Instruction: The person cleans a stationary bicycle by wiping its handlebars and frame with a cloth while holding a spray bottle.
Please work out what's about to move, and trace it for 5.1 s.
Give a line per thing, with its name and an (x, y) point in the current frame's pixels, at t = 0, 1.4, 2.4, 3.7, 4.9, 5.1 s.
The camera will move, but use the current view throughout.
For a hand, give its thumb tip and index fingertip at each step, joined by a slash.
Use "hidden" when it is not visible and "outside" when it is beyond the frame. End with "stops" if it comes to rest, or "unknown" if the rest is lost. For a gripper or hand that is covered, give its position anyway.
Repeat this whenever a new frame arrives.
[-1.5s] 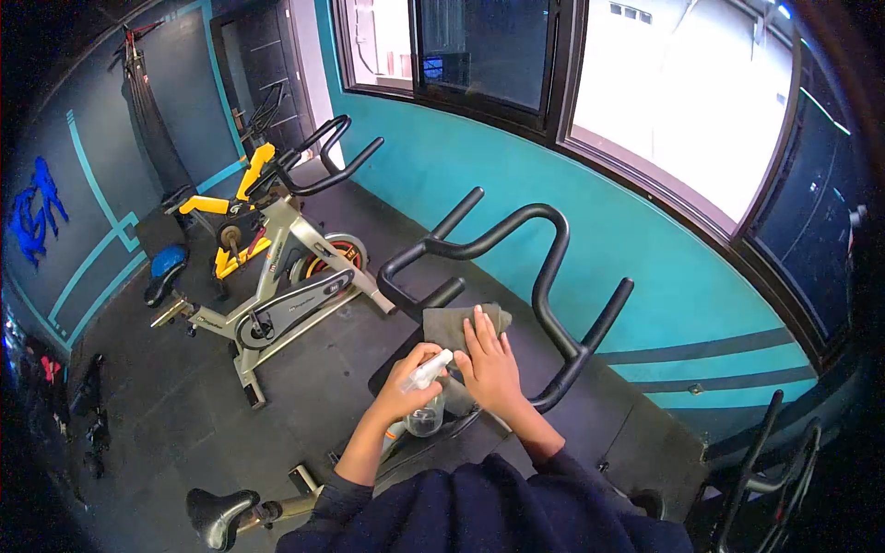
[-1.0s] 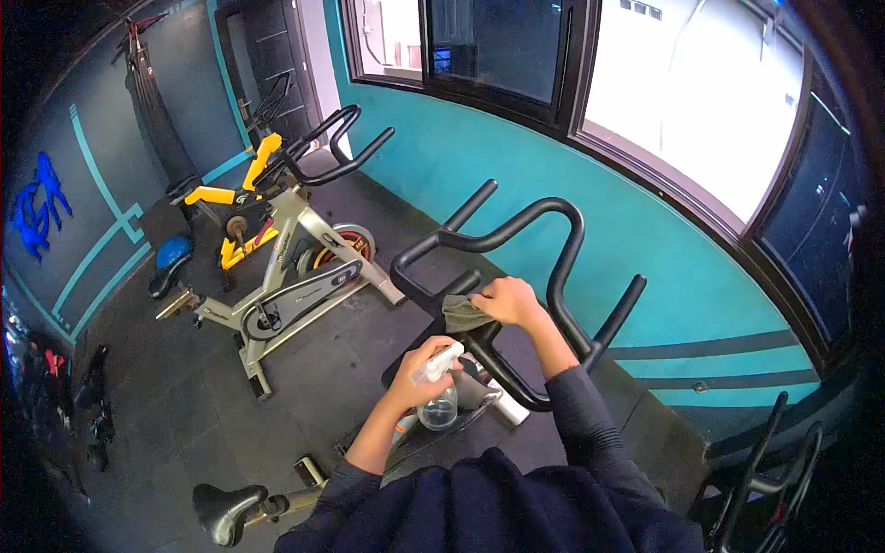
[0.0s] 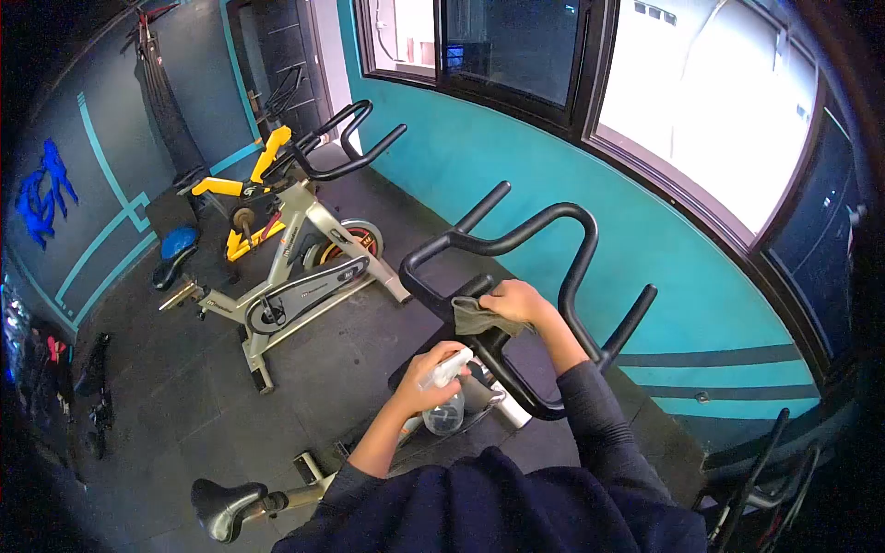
olive-gray cleaning cloth: (481, 318) (497, 293) (605, 367) (501, 370) (539, 396) (536, 390)
right hand: (478, 302)/(490, 306) (508, 273)/(487, 282) (632, 374)/(605, 353) (495, 379)/(515, 360) (519, 412)/(536, 377) (512, 404)/(529, 370)

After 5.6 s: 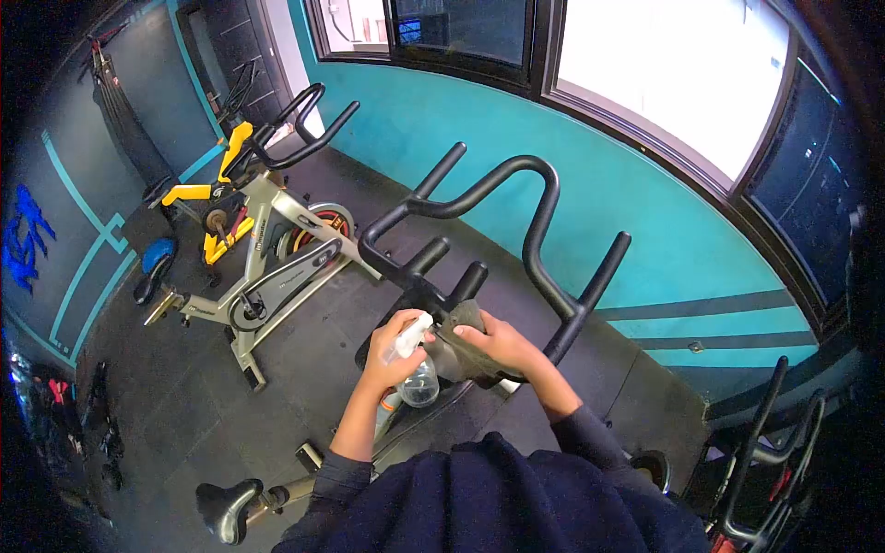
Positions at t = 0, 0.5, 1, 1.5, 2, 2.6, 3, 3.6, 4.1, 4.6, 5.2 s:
olive-gray cleaning cloth: (472, 341) (510, 356) (472, 346) (526, 365) (528, 358) (467, 339) (495, 351) (471, 346) (486, 349) (470, 336) (471, 333)
right hand: (454, 332)/(464, 325) (485, 374)/(499, 337) (457, 327)/(455, 322) (521, 393)/(517, 359) (504, 375)/(519, 358) (464, 311)/(460, 320) (481, 377)/(500, 339) (454, 337)/(465, 326) (465, 363)/(492, 329) (456, 352)/(482, 319) (459, 338)/(481, 322)

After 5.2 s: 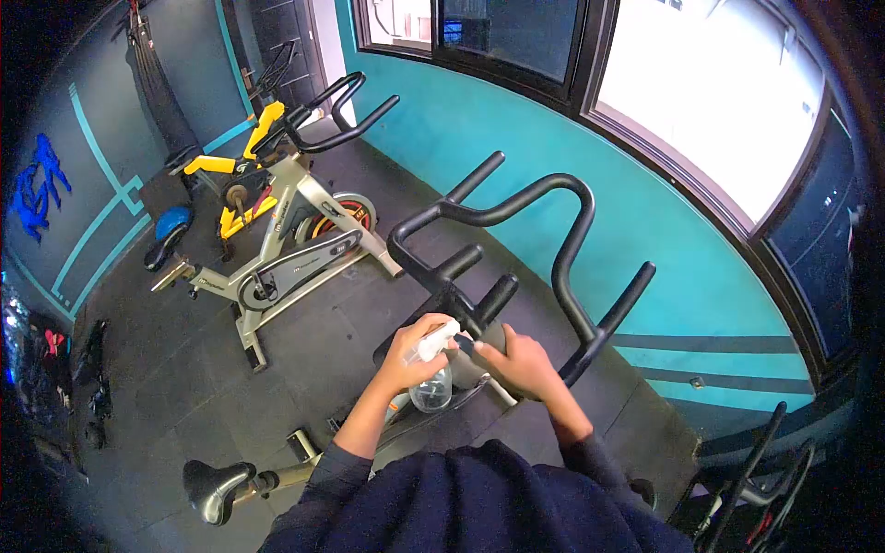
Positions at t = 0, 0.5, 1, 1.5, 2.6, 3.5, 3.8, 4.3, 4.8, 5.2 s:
olive-gray cleaning cloth: (492, 344) (513, 366) (498, 360) (509, 369) (591, 305) (516, 288) (491, 300) (483, 295) (485, 290) (475, 291)
right hand: (481, 348)/(503, 334) (497, 382)/(517, 353) (487, 328)/(495, 329) (490, 383)/(512, 340) (605, 305)/(603, 283) (468, 299)/(488, 302) (471, 323)/(478, 298) (457, 278)/(482, 289) (464, 313)/(475, 294) (453, 274)/(478, 286)

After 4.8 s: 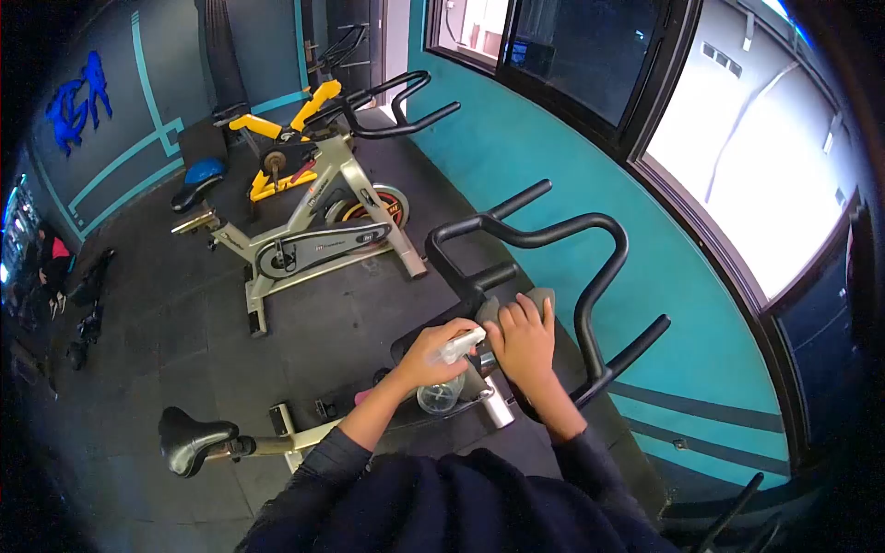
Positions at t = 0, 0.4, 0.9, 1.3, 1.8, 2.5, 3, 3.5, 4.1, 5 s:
clear spray bottle with white trigger: (441, 377) (436, 378) (382, 430) (388, 425) (383, 435) (394, 453) (398, 455) (410, 444) (405, 434) (388, 434)
olive-gray cleaning cloth: (514, 307) (503, 307) (515, 331) (608, 325) (442, 332) (411, 327) (433, 373) (461, 319) (467, 280) (442, 260)
left hand: (463, 361)/(478, 330) (464, 361)/(478, 330) (405, 422)/(407, 391) (406, 426)/(412, 396) (397, 439)/(402, 409) (409, 460)/(414, 430) (414, 461)/(422, 434) (421, 454)/(433, 426) (416, 443)/(427, 415) (402, 443)/(409, 412)
right hand: (491, 324)/(504, 309) (487, 285)/(506, 302) (511, 337)/(520, 330) (641, 332)/(620, 307) (408, 356)/(412, 321) (392, 336)/(410, 323) (442, 372)/(449, 350) (456, 343)/(461, 302) (435, 285)/(451, 252) (437, 280)/(456, 256)

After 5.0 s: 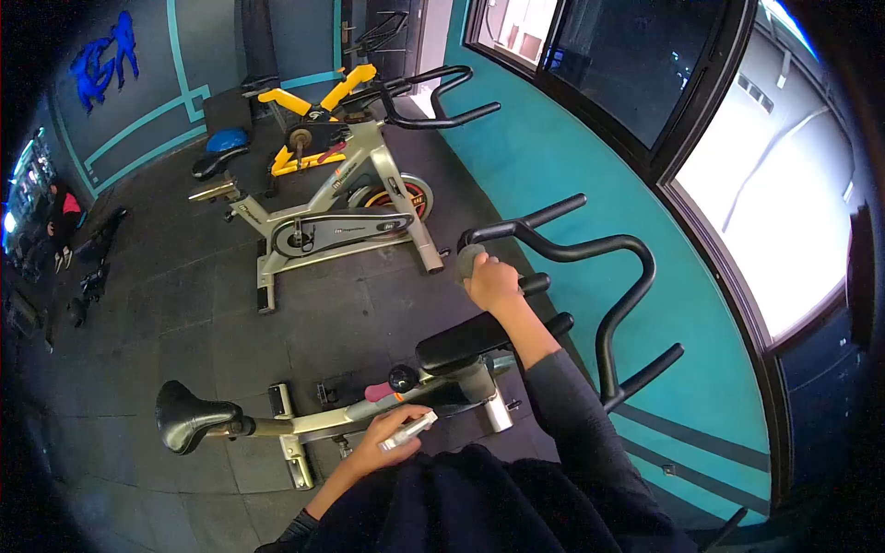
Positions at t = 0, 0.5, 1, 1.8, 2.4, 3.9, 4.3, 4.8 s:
clear spray bottle with white trigger: (405, 434) (411, 429) (421, 435) (456, 394) (457, 380) (453, 380) stops
olive-gray cleaning cloth: (473, 263) (460, 247) (477, 265) (518, 295) (523, 299) (513, 291) stops
left hand: (418, 444)/(429, 415) (424, 438)/(434, 408) (432, 441)/(446, 413) (475, 390)/(504, 353) (473, 375)/(499, 338) (464, 371)/(487, 332) stops
right hand: (466, 282)/(487, 260) (453, 243)/(478, 242) (468, 271)/(482, 257) (522, 277)/(534, 253) (509, 281)/(512, 275) (498, 282)/(503, 285) (499, 270)/(510, 272) (516, 296)/(513, 276)

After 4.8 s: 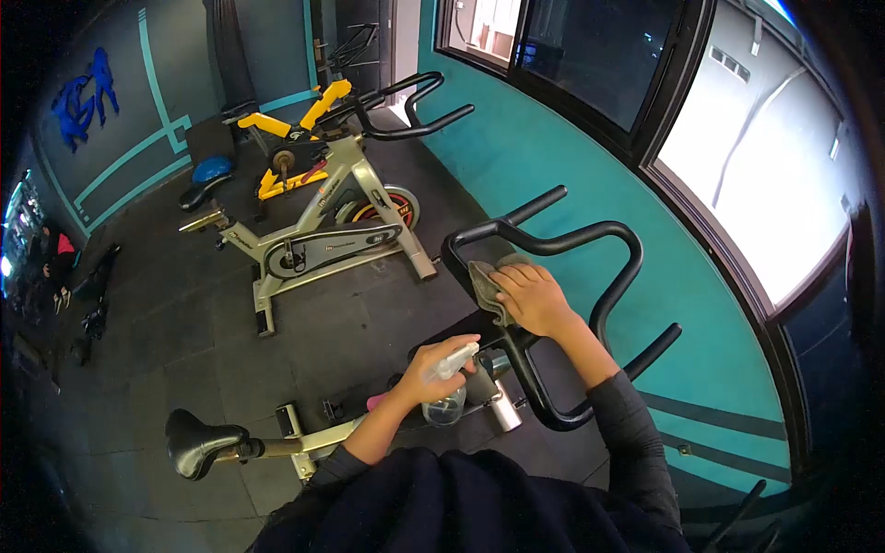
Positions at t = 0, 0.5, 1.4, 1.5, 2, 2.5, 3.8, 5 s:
olive-gray cleaning cloth: (495, 288) (494, 288) (494, 279) (488, 282) (491, 285) (474, 281) (470, 280) (613, 358)
right hand: (502, 294)/(497, 275) (482, 271)/(489, 277) (505, 288)/(508, 275) (503, 283)/(507, 274) (481, 270)/(490, 280) (488, 279)/(497, 281) (477, 273)/(491, 275) (596, 345)/(613, 327)

